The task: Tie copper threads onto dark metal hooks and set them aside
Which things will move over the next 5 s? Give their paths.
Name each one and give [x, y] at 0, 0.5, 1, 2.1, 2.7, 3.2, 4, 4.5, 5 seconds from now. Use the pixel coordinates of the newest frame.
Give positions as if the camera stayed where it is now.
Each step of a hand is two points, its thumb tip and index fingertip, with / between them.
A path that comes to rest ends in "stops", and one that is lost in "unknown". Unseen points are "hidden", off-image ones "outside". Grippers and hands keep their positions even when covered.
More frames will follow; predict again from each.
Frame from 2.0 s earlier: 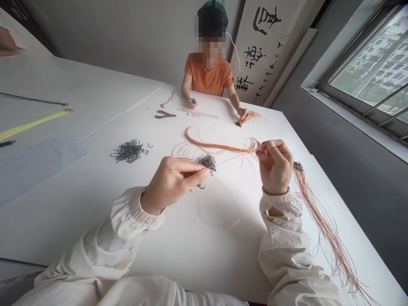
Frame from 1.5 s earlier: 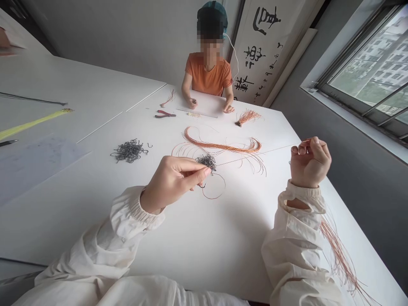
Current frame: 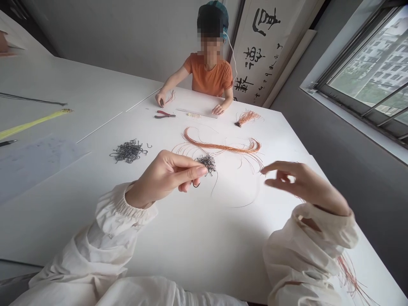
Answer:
dark metal hook: [196, 183] [202, 187] [199, 182] [209, 175] [209, 171] [211, 174] stops
copper thread: [245, 202] [210, 179] [209, 175] [211, 176] [209, 177] [210, 177] [206, 188] [204, 192] [209, 201]
left hand: [207, 172]/[205, 182] [208, 185]/[213, 184] [207, 175]/[208, 179] [207, 171]/[210, 178] [206, 169]/[212, 168] [207, 173]/[213, 177] [205, 174]/[212, 178] [208, 175]/[216, 177] [210, 178]/[219, 180]

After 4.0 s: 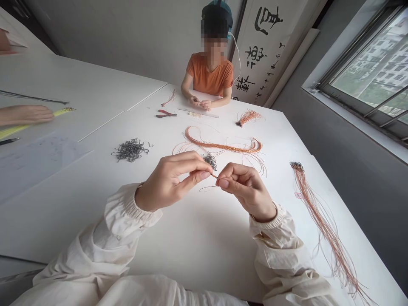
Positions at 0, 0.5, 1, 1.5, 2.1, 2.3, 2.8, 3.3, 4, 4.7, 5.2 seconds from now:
dark metal hook: [213, 175] [215, 175] [216, 175] [215, 169] [217, 169] [217, 172] [218, 180] [217, 178] [237, 147] hidden hidden
copper thread: [209, 187] [207, 191] [211, 200] [212, 199] [214, 199] [214, 202] [216, 206] [214, 215] [232, 180] [256, 216] [292, 221]
left hand: [208, 173]/[215, 178] [211, 174]/[219, 177] [213, 177]/[222, 179] [210, 169]/[217, 171] [212, 170]/[220, 163] [213, 172]/[222, 174] [214, 176]/[221, 180] [213, 180]/[224, 185] [232, 184]/[232, 193] [220, 263]/[222, 266] [216, 279]/[215, 284]
right hand: [222, 182]/[222, 187] [222, 189]/[219, 186] [219, 178]/[221, 186] [221, 178]/[221, 183] [225, 175]/[222, 183] [223, 179]/[222, 186] [223, 191]/[222, 193] [219, 185]/[221, 190] [241, 160]/[240, 164] [323, 145]/[323, 144] unknown

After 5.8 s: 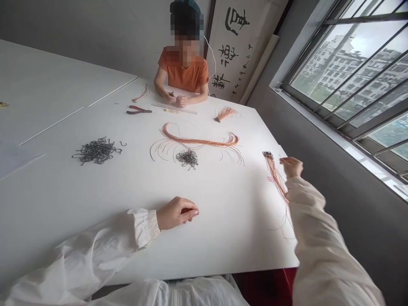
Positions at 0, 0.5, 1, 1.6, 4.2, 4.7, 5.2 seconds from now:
left hand: [199, 212]/[197, 219] [196, 208]/[194, 215] [194, 202]/[195, 208] [199, 139]/[199, 138] unknown
right hand: [283, 158]/[285, 160] [268, 152]/[269, 156] [226, 145]/[227, 135] [213, 131]/[217, 136] [224, 140]/[223, 142] [228, 142]/[226, 143] [229, 142]/[227, 143]

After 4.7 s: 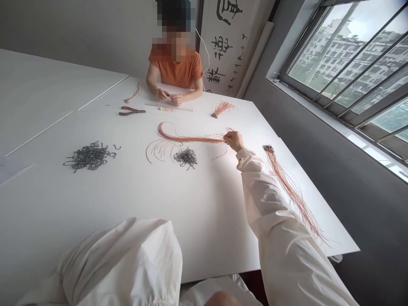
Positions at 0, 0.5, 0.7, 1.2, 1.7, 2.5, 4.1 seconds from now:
copper thread: hidden hidden hidden [208, 129] [164, 62] [151, 144] [121, 121]
right hand: [225, 138]/[223, 140] [227, 139]/[225, 139] [227, 138]/[225, 139] [233, 134]/[232, 136] [230, 122]/[231, 124] [212, 129]/[215, 132] [215, 135]/[217, 136]

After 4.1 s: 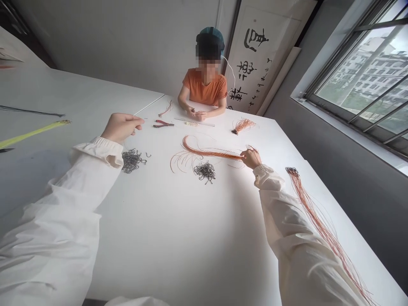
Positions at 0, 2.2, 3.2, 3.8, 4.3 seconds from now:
copper thread: [163, 136] hidden [118, 195] [118, 194] [117, 191]
dark metal hook: hidden [210, 193] [211, 185] [202, 186] [204, 178]
right hand: [238, 153]/[240, 153] [211, 193]/[209, 190] [216, 190]/[216, 187] [205, 191]/[206, 188] [212, 178]/[212, 181]

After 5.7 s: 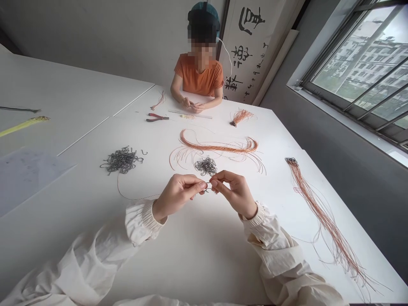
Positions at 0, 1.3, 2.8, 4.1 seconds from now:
copper thread: [126, 196] [131, 196] [225, 210] [200, 204]
dark metal hook: [209, 184] [211, 186] [227, 168] [208, 186]
left hand: [207, 186]/[207, 193] [211, 189]/[211, 196] outside [209, 188]/[215, 195]
right hand: [213, 184]/[211, 184] [213, 186]/[212, 188] [231, 165]/[228, 161] [211, 194]/[208, 189]

